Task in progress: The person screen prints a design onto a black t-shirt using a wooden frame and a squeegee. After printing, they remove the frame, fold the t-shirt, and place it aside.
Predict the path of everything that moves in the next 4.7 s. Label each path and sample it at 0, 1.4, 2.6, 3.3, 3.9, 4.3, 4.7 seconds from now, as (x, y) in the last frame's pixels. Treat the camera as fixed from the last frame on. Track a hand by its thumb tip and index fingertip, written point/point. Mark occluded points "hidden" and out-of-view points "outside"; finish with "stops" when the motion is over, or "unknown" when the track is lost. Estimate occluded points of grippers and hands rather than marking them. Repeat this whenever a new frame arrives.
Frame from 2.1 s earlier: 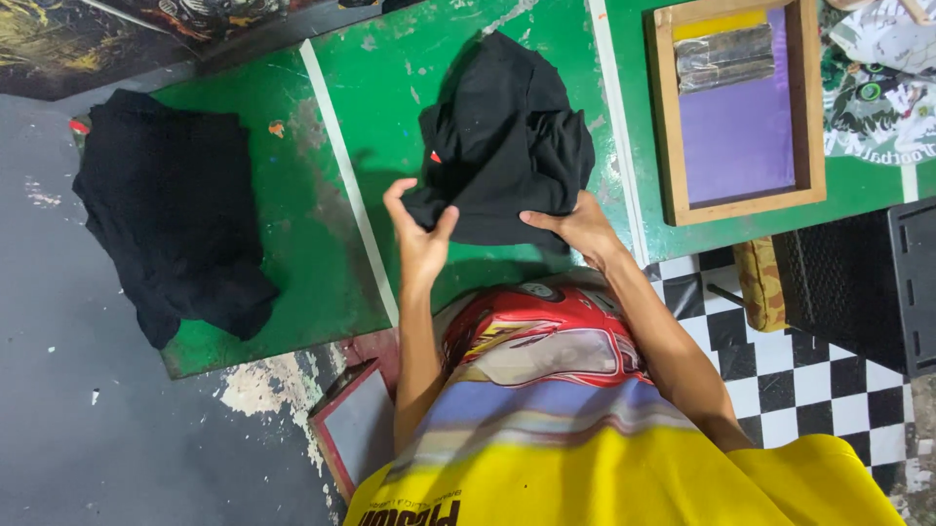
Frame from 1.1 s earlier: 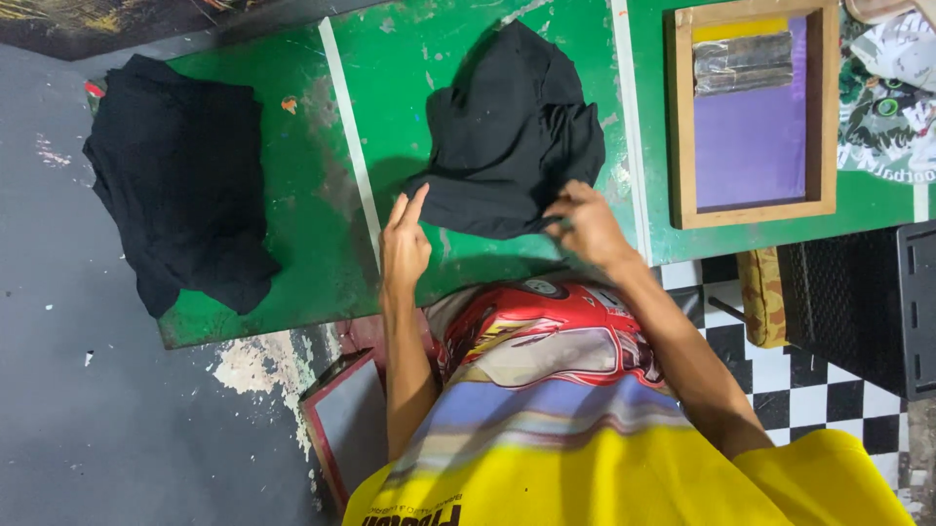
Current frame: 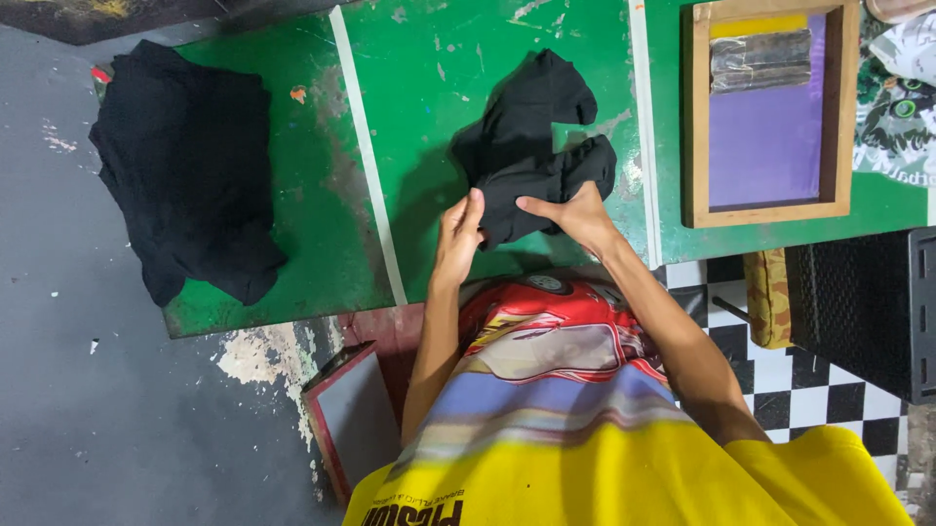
left hand: (476, 198)/(491, 199) (476, 213)/(436, 181) (503, 198)/(504, 206) (512, 212)/(520, 202) (510, 208)/(522, 197) (519, 210)/(519, 205) (502, 195)/(496, 193)
right hand: (508, 206)/(536, 171) (538, 188)/(538, 182) (544, 200)/(544, 194) (528, 223)/(531, 209) (527, 211)/(525, 209) (537, 197)/(539, 191) (552, 166)/(550, 159)

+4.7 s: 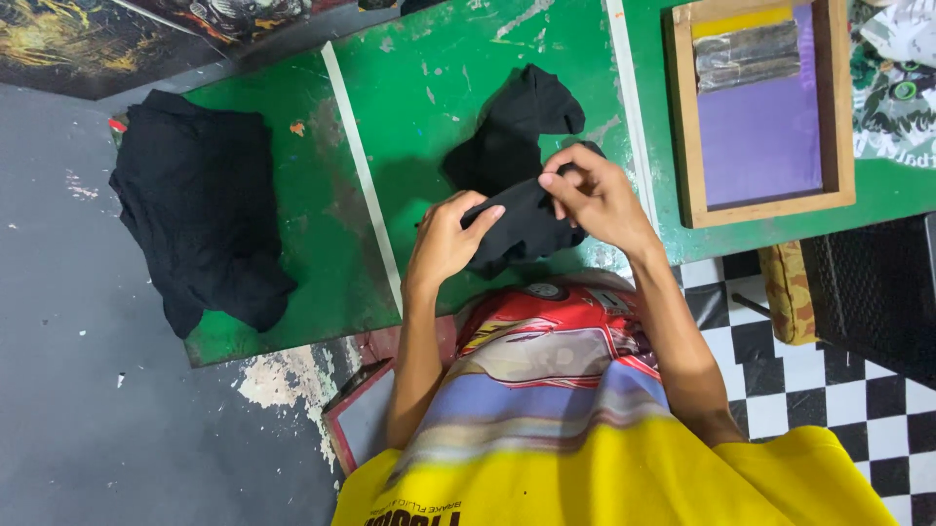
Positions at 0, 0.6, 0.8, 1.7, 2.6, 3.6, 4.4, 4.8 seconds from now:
black t-shirt: (519, 178) (527, 177) (520, 157) (513, 173) (531, 173) (524, 175) (526, 161) (543, 173)
left hand: (498, 211)/(493, 210) (496, 197)/(499, 177) (525, 221)/(525, 180) (557, 286)/(552, 223) (519, 254)/(489, 196) (481, 193)/(491, 186) (493, 192)/(495, 161) (511, 214)/(496, 176)
right hand: (544, 180)/(541, 173) (629, 143)/(630, 140) (575, 168)/(603, 149) (559, 205)/(572, 182) (553, 200)/(549, 194) (530, 231)/(527, 228) (501, 204)/(510, 207) (605, 151)/(597, 144)

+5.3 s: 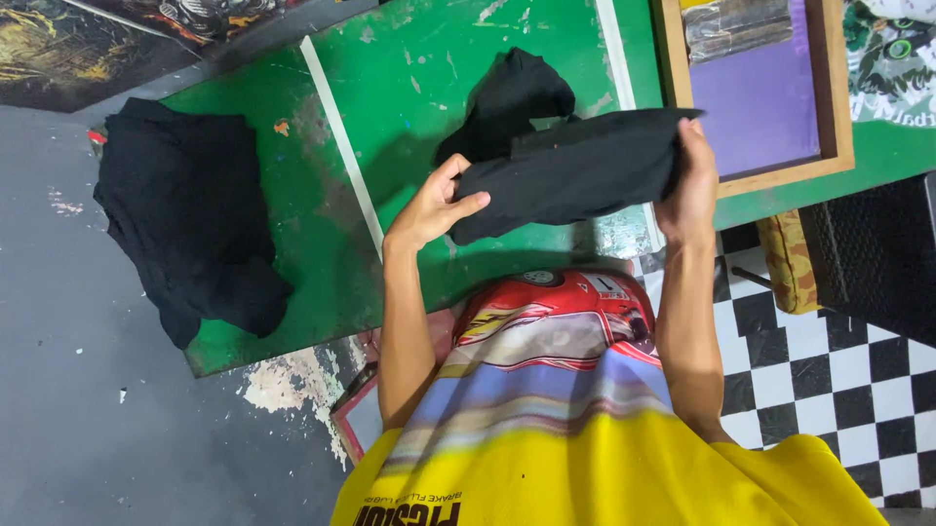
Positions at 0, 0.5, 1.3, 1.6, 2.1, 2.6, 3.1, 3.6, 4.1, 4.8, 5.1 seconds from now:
black t-shirt: (553, 161) (521, 149) (519, 141) (526, 145) (528, 142) (553, 164) (543, 173) (530, 180) (542, 164) (531, 166) (534, 167)
left hand: (485, 198)/(474, 182) (500, 212)/(509, 179) (497, 178)/(491, 154) (507, 179)/(504, 167) (510, 179)/(504, 184) (467, 186)/(471, 186) (468, 209)/(476, 202) (484, 182)/(485, 162) (475, 184)/(475, 175) (518, 183)/(497, 172) (481, 180)/(482, 172)
right hand: (683, 127)/(669, 113) (534, 189)/(529, 175) (539, 166)/(533, 167) (561, 155)/(567, 152) (515, 186)/(499, 155) (601, 103)/(607, 100) (584, 150)/(595, 83) (519, 215)/(525, 222) (571, 140)/(589, 88) (544, 169)/(530, 165) (550, 182)/(547, 147)

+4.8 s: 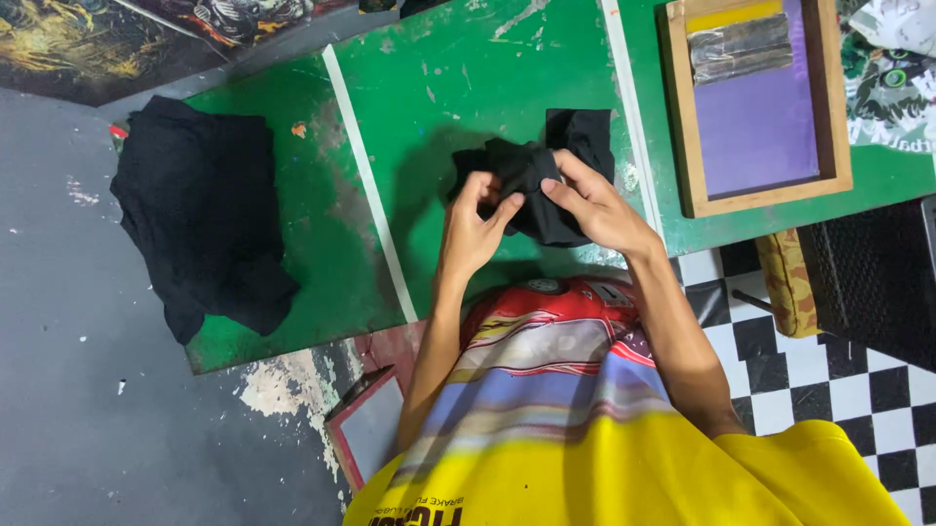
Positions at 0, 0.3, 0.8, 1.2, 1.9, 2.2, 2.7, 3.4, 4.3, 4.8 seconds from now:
black t-shirt: (535, 181) (538, 182) (543, 189) (541, 172) (529, 207) (538, 169) (534, 185) (538, 170) (542, 182) (539, 187)
left hand: (522, 197)/(502, 186) (486, 193)/(487, 186) (502, 228)/(491, 214) (528, 205)/(532, 183) (509, 253)/(495, 204) (486, 260)/(470, 201) (467, 231)/(451, 208) (497, 245)/(492, 236) (493, 245)/(456, 228) (490, 247)/(460, 228)
right hand: (548, 184)/(535, 180) (554, 198)/(552, 164) (592, 166)/(590, 149) (478, 197)/(454, 134) (604, 206)/(602, 158) (619, 146)/(598, 107) (563, 208)/(548, 197) (499, 250)/(512, 229) (508, 220)/(535, 203) (529, 224)/(544, 213)

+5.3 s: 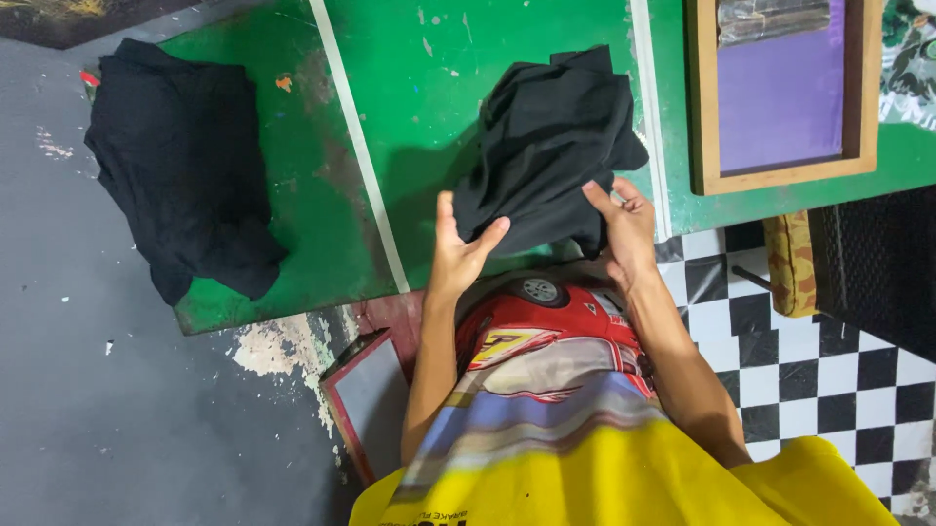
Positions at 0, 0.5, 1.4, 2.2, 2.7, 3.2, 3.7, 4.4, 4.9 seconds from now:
black t-shirt: (553, 153) (559, 163) (544, 144) (552, 170) (543, 171) (536, 172) (545, 171) (564, 162) (563, 157)
left hand: (495, 223)/(463, 198) (467, 227)/(436, 202) (453, 204)/(451, 202) (477, 189)/(477, 184) (474, 192)/(459, 187) (464, 202)/(443, 187) (480, 200)/(452, 167) (504, 197)/(516, 178) (513, 210)/(511, 164)
right hand: (586, 186)/(591, 182) (653, 179)/(667, 160) (605, 129)/(541, 153) (525, 179)/(548, 144) (547, 161)/(561, 147) (556, 160)/(564, 145) (553, 168)/(548, 160) (532, 219)/(535, 194) (531, 210)/(526, 200)

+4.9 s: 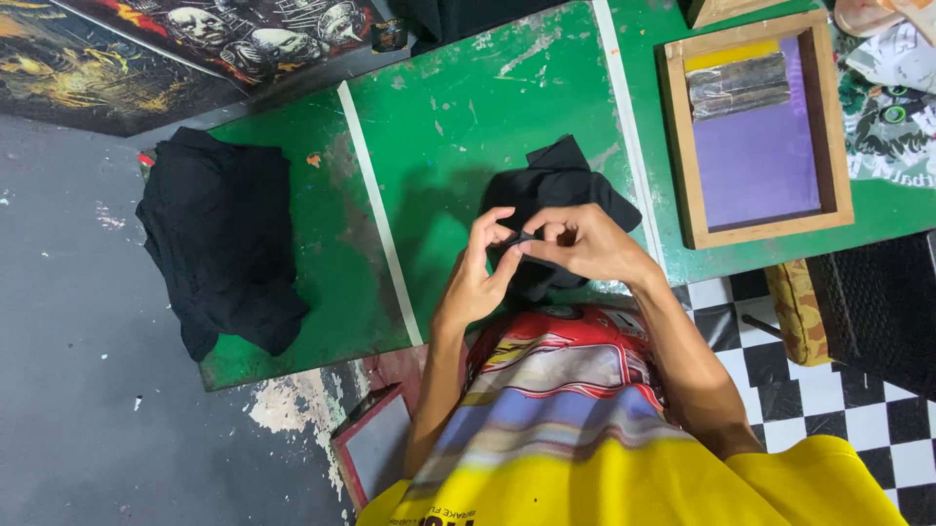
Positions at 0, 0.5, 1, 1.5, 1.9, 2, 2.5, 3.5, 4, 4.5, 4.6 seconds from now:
black t-shirt: (556, 202) (546, 216) (553, 199) (551, 213) (548, 219) (556, 213) (559, 205) (547, 205) (557, 205) stops
left hand: (514, 249)/(510, 209) (483, 232)/(487, 221) (530, 226)/(540, 206) (518, 225)/(510, 205) (536, 233)/(525, 199) (526, 234)/(523, 216) (506, 228)/(509, 226) (494, 220)/(502, 217) (511, 223)/(509, 195) (513, 245)/(507, 198) (502, 242)/(495, 198)
right hand: (530, 248)/(525, 240) (602, 169)/(601, 160) (546, 198)/(585, 162) (593, 184)/(610, 152) (562, 193)/(558, 182) (614, 161)/(607, 152) (631, 173)/(638, 145) (586, 184)/(589, 159) (519, 231)/(511, 187) (522, 225)/(508, 196) (526, 230)/(518, 186)

